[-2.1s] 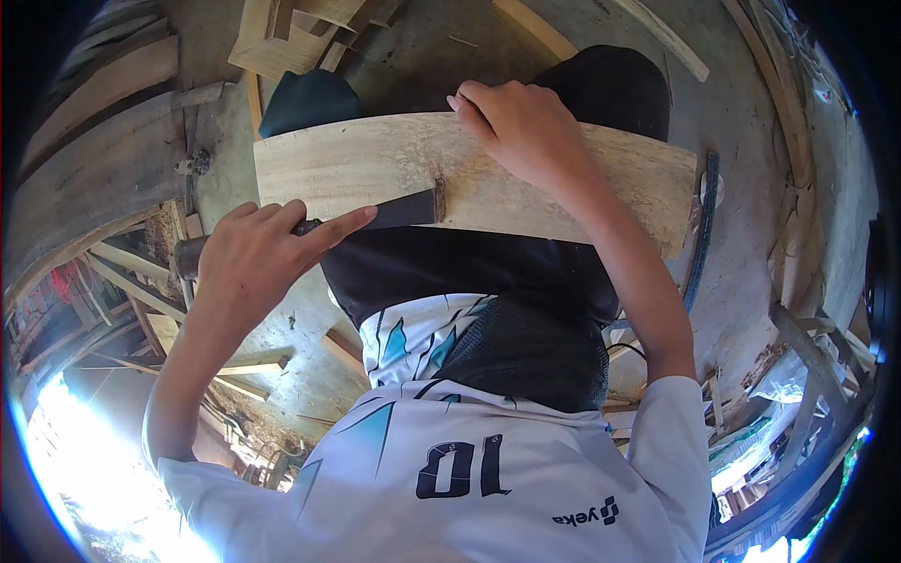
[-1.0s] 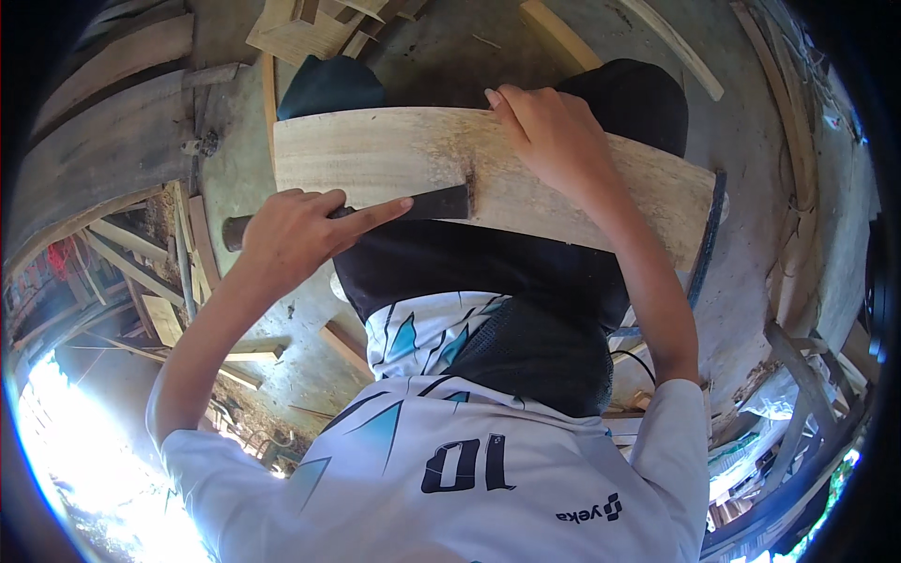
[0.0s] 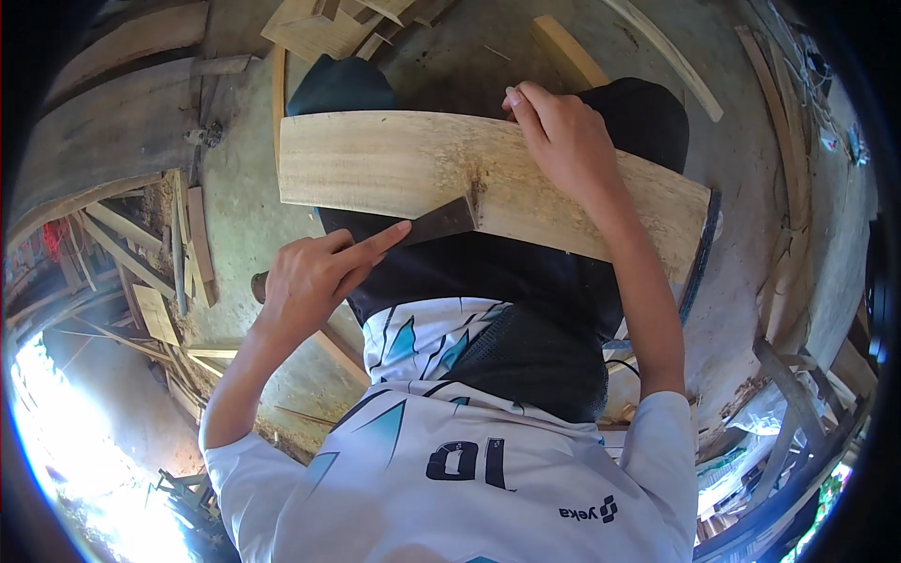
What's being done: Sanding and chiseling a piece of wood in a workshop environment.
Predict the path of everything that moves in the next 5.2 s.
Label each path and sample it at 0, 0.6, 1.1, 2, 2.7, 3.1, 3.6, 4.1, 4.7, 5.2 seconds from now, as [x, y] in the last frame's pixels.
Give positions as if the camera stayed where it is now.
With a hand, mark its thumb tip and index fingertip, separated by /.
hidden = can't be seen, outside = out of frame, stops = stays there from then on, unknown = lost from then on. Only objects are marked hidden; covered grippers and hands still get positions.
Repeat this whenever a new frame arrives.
wide chisel with wooden handle: [408, 232] [405, 209] [416, 200] [419, 227] [433, 196] [435, 205] [449, 231] [469, 244] [478, 249] [483, 242]
left hand: [361, 266]/[400, 223] [347, 233]/[406, 199] [364, 223]/[415, 191] [381, 256]/[413, 217] [412, 234]/[420, 189] [433, 252]/[428, 199] [448, 285]/[449, 232] [469, 298]/[468, 243] [479, 305]/[479, 243] [484, 298]/[484, 235]
right hand: [514, 98]/[520, 112] [504, 105]/[517, 117] [508, 102]/[528, 129] [515, 101]/[538, 135] [540, 81]/[533, 99] [575, 67]/[566, 76] [544, 76]/[548, 88] [552, 72]/[547, 84] stops

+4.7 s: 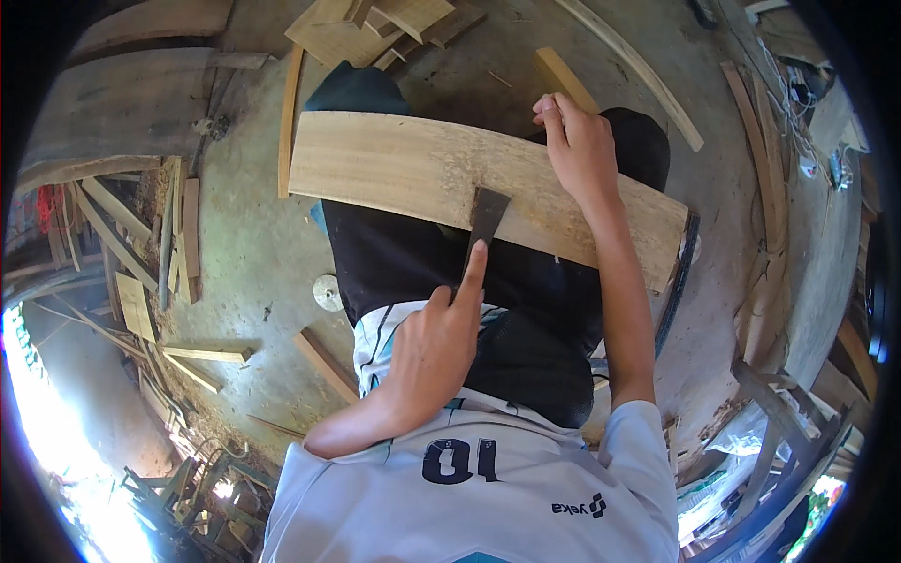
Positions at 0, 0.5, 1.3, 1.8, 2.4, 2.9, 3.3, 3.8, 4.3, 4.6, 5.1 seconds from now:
wide chisel with wooden handle: [477, 248] [482, 242] [499, 195] [498, 208] [493, 210] [498, 205] [499, 204] [502, 202] [501, 207] [500, 212] [507, 174]
left hand: [474, 302]/[479, 242] [479, 296]/[484, 234] [496, 250]/[497, 191] [490, 256]/[495, 199] [489, 259]/[492, 204] [492, 260]/[495, 199] [492, 256]/[497, 197] [498, 251]/[501, 194] [497, 256]/[501, 199] [499, 257]/[503, 202] [505, 233]/[506, 171]
right hand: [550, 102]/[545, 114] [554, 101]/[546, 114] [552, 106]/[546, 117] [554, 107]/[547, 119] [551, 106]/[546, 119] [551, 107]/[546, 118] [551, 109]/[546, 120] [552, 110]/[547, 120] [552, 109]/[547, 119] [554, 109]/[547, 119] [590, 118]/[579, 116]

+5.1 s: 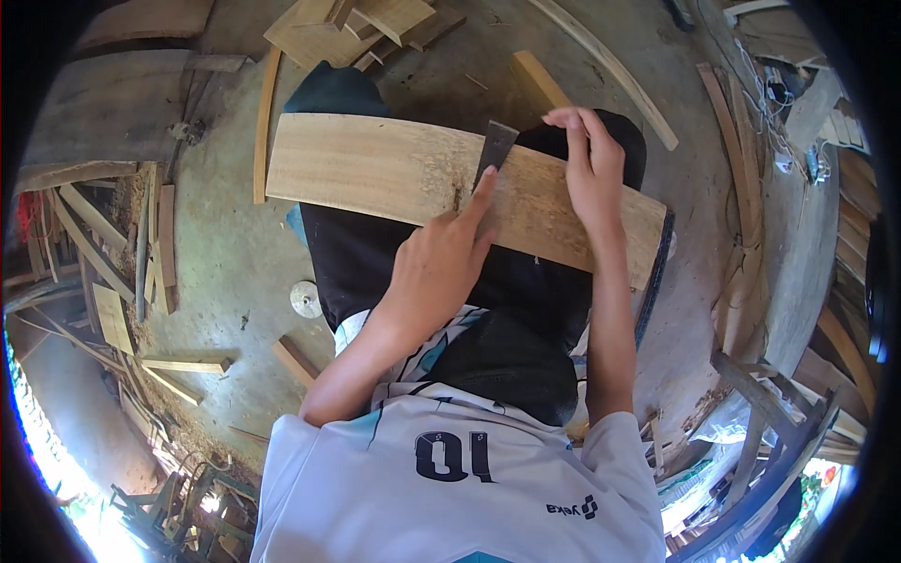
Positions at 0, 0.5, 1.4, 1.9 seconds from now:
wide chisel with wooden handle: [486, 175] [329, 197] [349, 167] [362, 191]
left hand: [484, 233]/[484, 171] [310, 210]/[293, 216] [326, 143]/[304, 157] [337, 166]/[302, 188]
right hand: [569, 118]/[557, 116] [659, 227]/[663, 214] [655, 227]/[655, 222] [656, 228]/[663, 206]

